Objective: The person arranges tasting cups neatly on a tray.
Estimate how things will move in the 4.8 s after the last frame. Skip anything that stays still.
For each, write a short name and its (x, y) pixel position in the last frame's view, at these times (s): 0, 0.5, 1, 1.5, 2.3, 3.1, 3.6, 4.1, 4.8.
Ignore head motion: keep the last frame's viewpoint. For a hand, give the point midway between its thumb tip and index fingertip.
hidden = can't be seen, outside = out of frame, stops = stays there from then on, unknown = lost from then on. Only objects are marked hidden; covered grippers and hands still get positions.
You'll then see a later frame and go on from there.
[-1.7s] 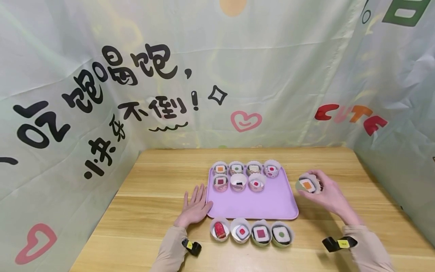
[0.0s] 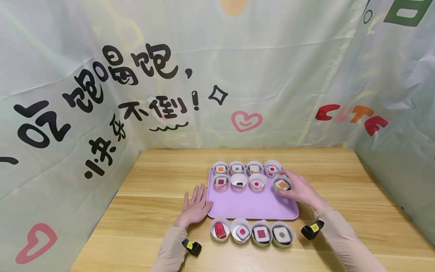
right hand: (282, 183) (279, 184) (279, 185) (281, 183) (279, 182) (288, 181) (296, 189) (293, 191) (293, 193)

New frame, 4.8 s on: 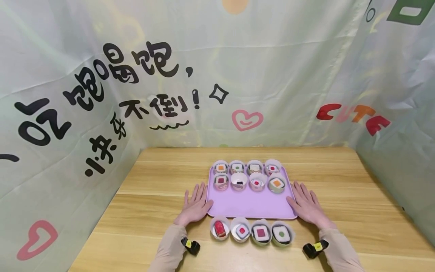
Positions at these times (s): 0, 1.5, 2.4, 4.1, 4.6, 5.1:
clear cup with red-topped sushi: (220, 229) (220, 229) (220, 228) (215, 211) (216, 197) (217, 195)
left hand: (212, 194) (230, 221) (231, 235) (225, 215) (225, 199) (225, 197)

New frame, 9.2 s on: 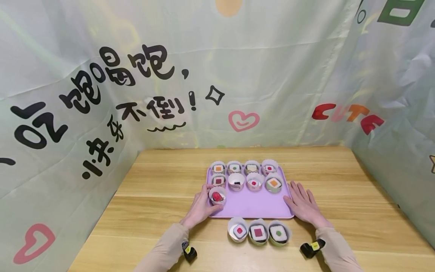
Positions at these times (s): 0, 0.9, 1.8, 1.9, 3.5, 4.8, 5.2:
clear cup with small red-dot sushi: (238, 230) (238, 230) (238, 230) (238, 230) (238, 229) (233, 208) (235, 198)
left hand: (222, 198) (221, 196) (233, 208) (235, 211) (244, 233) (240, 208) (241, 197)

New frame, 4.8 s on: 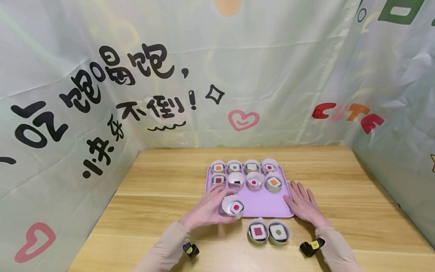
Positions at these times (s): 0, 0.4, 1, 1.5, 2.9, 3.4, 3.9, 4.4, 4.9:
clear cup with small red-dot sushi: (232, 207) (235, 197) stops
left hand: (240, 207) (241, 196) (242, 191) (242, 191) (241, 194) (241, 194) (239, 193) (238, 189) (217, 175)

